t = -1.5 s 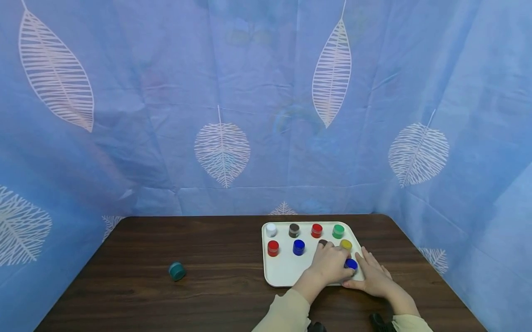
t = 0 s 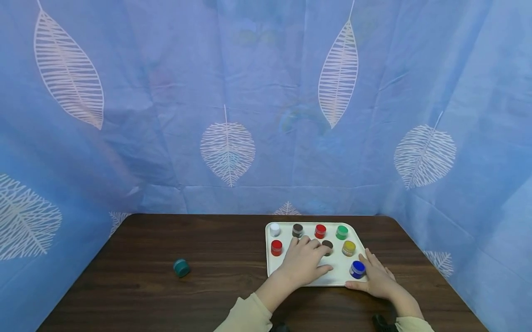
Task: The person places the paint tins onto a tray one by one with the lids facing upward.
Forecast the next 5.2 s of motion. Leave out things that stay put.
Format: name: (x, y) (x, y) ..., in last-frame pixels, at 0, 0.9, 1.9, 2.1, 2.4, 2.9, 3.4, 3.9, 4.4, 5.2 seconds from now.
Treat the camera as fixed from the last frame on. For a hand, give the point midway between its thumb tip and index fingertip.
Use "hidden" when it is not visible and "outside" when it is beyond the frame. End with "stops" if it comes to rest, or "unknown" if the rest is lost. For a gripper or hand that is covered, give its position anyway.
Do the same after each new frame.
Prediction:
dark green paint tin: (181, 267) (181, 267) (181, 267) (181, 267) (181, 267) (182, 267) (185, 265) (187, 261) (201, 255) (251, 253)
left hand: (338, 260) (268, 252) (193, 240) (182, 244) (181, 255) (189, 266) (188, 268) (194, 262) (208, 255) (259, 252)

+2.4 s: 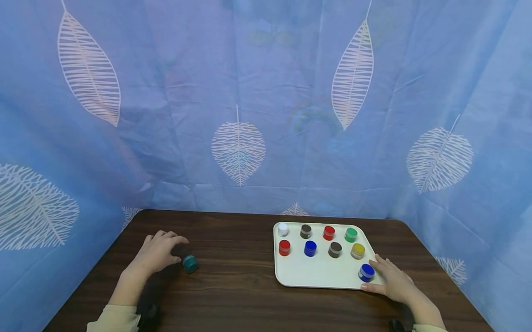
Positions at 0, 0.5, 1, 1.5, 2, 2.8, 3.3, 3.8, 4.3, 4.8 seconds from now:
dark green paint tin: (190, 264) (191, 264) (194, 261) (197, 257) (211, 252) (259, 252) (290, 253) (312, 257) (312, 266) (314, 270)
left hand: (190, 252) (198, 263) (197, 264) (203, 259) (217, 252) (267, 252) (299, 253) (320, 257) (319, 266) (321, 268)

